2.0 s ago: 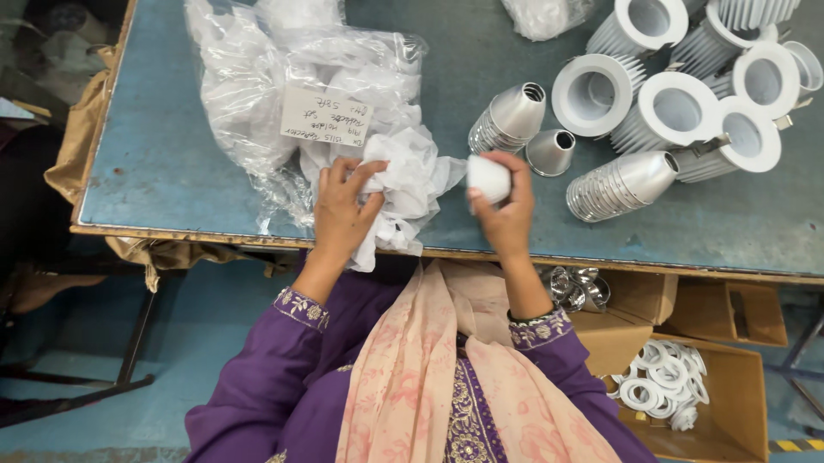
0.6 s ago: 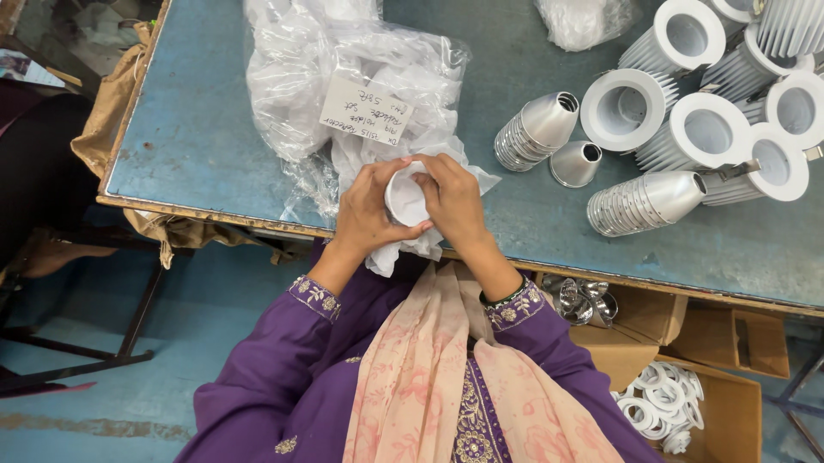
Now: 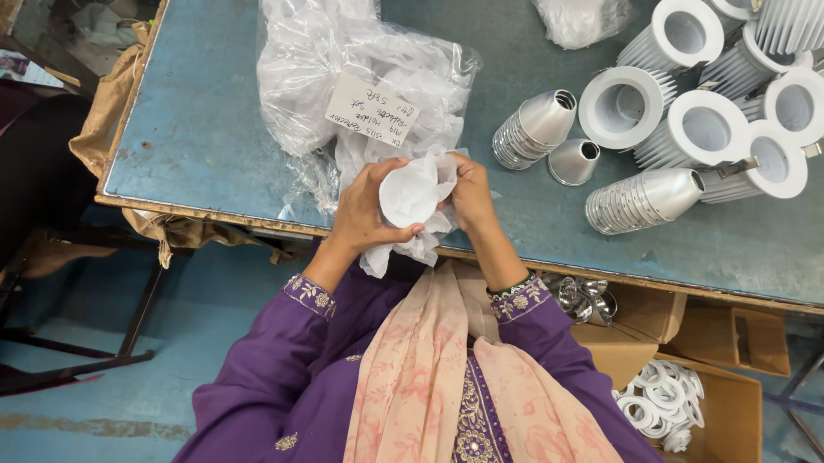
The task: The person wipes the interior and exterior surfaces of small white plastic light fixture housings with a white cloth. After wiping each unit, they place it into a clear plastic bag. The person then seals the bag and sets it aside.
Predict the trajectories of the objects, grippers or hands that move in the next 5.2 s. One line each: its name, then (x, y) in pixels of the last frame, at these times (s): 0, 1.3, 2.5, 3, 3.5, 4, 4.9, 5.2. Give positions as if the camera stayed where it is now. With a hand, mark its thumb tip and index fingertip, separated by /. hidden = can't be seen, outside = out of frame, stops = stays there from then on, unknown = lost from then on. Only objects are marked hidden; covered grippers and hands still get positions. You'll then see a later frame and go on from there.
silver cone reflector: (407, 197) (403, 196) (435, 186) (433, 181) (428, 186) (439, 186) (605, 160) (592, 146)
crumpled white tissue wrappers: (422, 212) (427, 199) (422, 208) (420, 207) (415, 209) (419, 207) (427, 189) (425, 191)
left hand: (422, 228)/(399, 160) (423, 227)/(393, 157) (407, 205)/(405, 177) (404, 193)/(400, 177) (394, 184)/(390, 175) (395, 186)/(391, 178) (388, 183)/(384, 174) (388, 184)/(383, 177)
right hand: (437, 173)/(430, 161) (420, 191)/(433, 195) (440, 185)/(443, 183) (439, 182)/(461, 195) (442, 181)/(467, 198) (459, 174)/(485, 197) (562, 172)/(610, 163) (557, 167)/(598, 141)

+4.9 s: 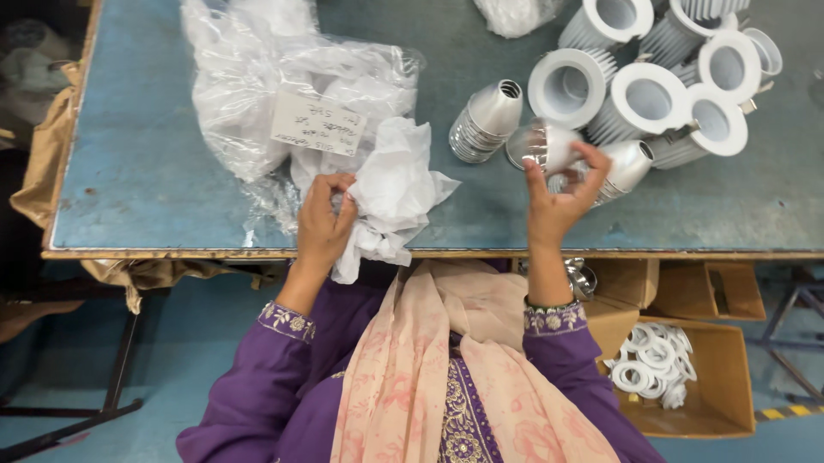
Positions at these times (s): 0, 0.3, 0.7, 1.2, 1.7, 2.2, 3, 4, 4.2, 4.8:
silver cone reflector: (556, 145) (545, 133) (530, 151) stops
crumpled white tissue wrappers: (390, 195) (389, 197) (387, 197) (373, 215) (369, 220) (382, 216) (403, 213) (391, 217) (385, 225) (361, 209)
left hand: (350, 195)/(345, 186) (351, 196)/(345, 189) (350, 199)/(343, 191) (353, 198)/(347, 188) (344, 193)/(339, 187) (368, 201)/(366, 196) (406, 259)/(416, 200) (399, 243)/(394, 214) (397, 249)/(388, 217) (380, 240)/(356, 192)
right hand: (519, 162)/(563, 148) (516, 158)/(550, 127) (482, 182)/(516, 152) (363, 260)/(347, 169) (359, 286)/(367, 181) (369, 246)/(383, 188) (402, 238)/(401, 182) (366, 255)/(415, 182) (359, 264)/(407, 197) (353, 245)/(345, 191)

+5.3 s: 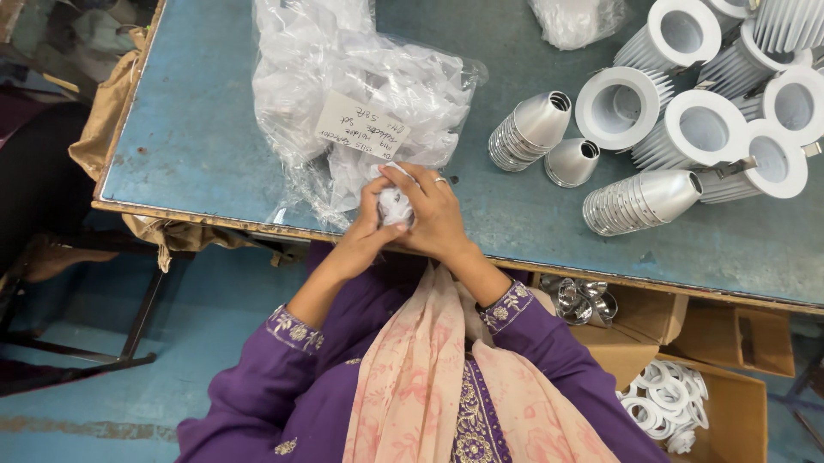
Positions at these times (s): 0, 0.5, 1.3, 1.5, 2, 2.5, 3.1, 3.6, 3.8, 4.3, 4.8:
crumpled white tissue wrappers: (395, 206) (390, 206) (392, 214) (392, 212) (388, 195) (447, 228) (456, 223) (552, 193) (421, 247) (443, 245) hidden
clear plastic bag with handwritten label: (359, 120) (359, 120) (377, 108) (384, 95) (382, 106) (390, 135) (409, 137) (429, 131) (450, 131) (426, 180) (448, 198)
left hand: (402, 225)/(389, 178) (366, 223)/(369, 206) (381, 212)/(362, 189) (378, 207)/(364, 179) (376, 194)/(367, 179) (359, 217)/(359, 184) (377, 167)/(374, 152) (416, 147)/(410, 140) (435, 150)/(430, 143) (449, 237)/(444, 227) (457, 271)/(453, 264)
right hand: (382, 224)/(385, 169) (376, 223)/(386, 178) (380, 222)/(390, 195) (378, 218)/(391, 196) (376, 206)/(387, 181) (418, 242)/(451, 209) (459, 236)/(472, 207) (523, 213)/(548, 184) (429, 252)/(427, 219) (439, 207)/(435, 184) (462, 180)/(435, 175)

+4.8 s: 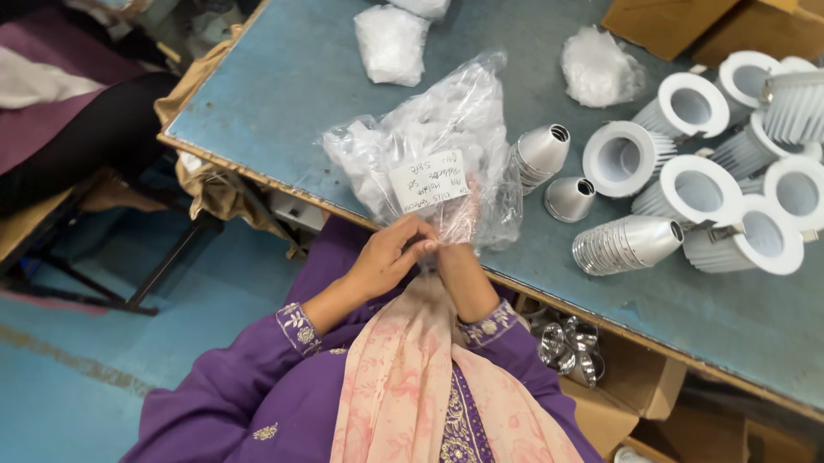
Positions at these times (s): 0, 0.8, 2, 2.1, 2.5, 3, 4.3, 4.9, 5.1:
clear plastic bag with handwritten label: (431, 165) (412, 146) (404, 135) (404, 134) (401, 132) (399, 130) (394, 157) (367, 149) (362, 148)
left hand: (431, 245)/(430, 240) (429, 175)/(437, 155) (421, 160)/(430, 143) (421, 160)/(430, 143) (421, 159)/(430, 143) (425, 172)/(434, 151) (421, 233)/(437, 222) (452, 148)/(457, 121) (449, 156)/(449, 126)
right hand: (461, 186)/(439, 177) (426, 178)/(428, 182) (428, 180)/(431, 190) (428, 179)/(428, 190) (427, 177)/(424, 171) (451, 228)/(463, 210) (426, 247)/(435, 251) (380, 279)/(391, 275) (365, 281)/(378, 276)

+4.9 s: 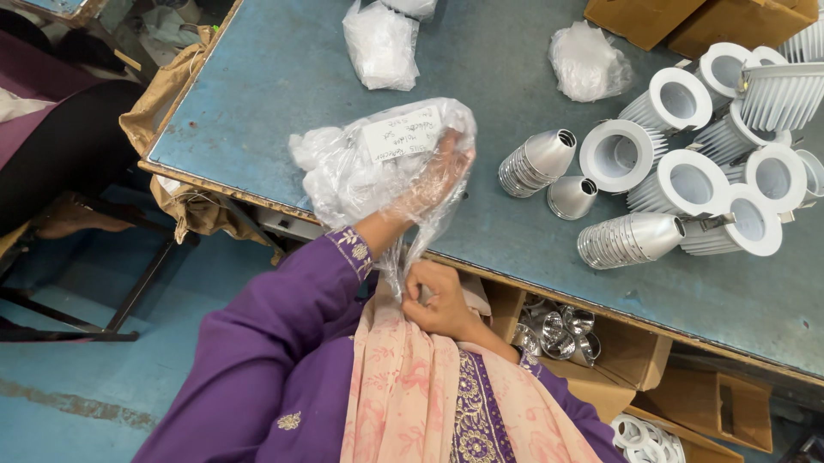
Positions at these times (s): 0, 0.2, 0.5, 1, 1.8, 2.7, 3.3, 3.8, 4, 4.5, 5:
clear plastic bag with handwritten label: (384, 165) (377, 163) (378, 169) (378, 165) (397, 182) (404, 184) (412, 183) (402, 179) (403, 177) (403, 169) (408, 172)
left hand: (466, 159)/(468, 130) (462, 166)/(459, 135) (432, 210)/(443, 203) (366, 255)/(353, 188) (430, 264)/(410, 199) (414, 237)/(407, 209) (390, 219)/(390, 195) (382, 230)/(354, 187) (392, 253)/(348, 196) (398, 229)/(400, 190) (409, 235)/(398, 180)
right hand: (409, 297)/(420, 293) (394, 301)/(407, 295) (436, 255)/(475, 214) (430, 212)/(442, 204) (417, 240)/(399, 235) (409, 270)/(427, 197) (378, 223)/(375, 178) (364, 223)/(366, 183) (369, 214)/(380, 194) (391, 204)/(392, 190) (455, 200)/(461, 184)

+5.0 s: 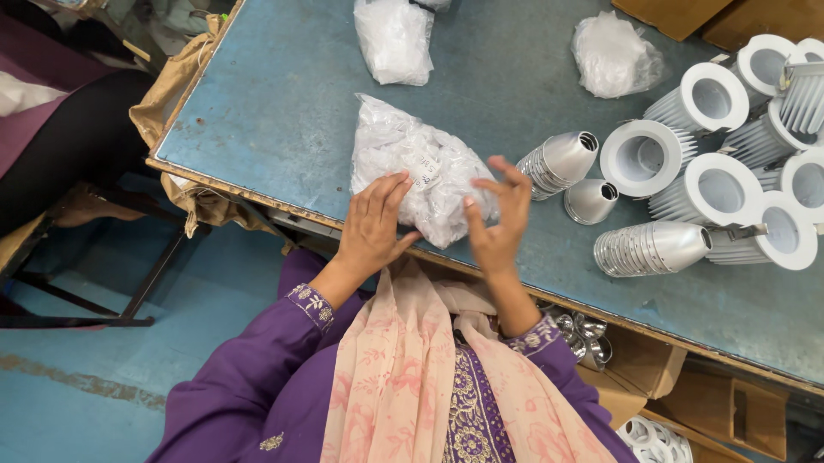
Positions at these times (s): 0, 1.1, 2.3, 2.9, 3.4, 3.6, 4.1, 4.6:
clear plastic bag with handwritten label: (418, 171) (413, 163) (364, 146) (104, 122) (211, 91) (229, 101) (244, 145) (194, 116)
left hand: (418, 235)/(408, 180) (434, 225)/(435, 189) (380, 193)/(342, 153) (85, 149)/(96, 130) (225, 104)/(183, 95) (239, 112)/(215, 95) (238, 117)/(210, 112) (207, 156)/(173, 137)
right hand: (467, 201)/(474, 185) (422, 216)/(475, 177) (454, 201)/(461, 171) (338, 205)/(338, 171) (338, 207)/(341, 169) (335, 211)/(341, 171) (386, 221)/(372, 216) (328, 198)/(333, 159)

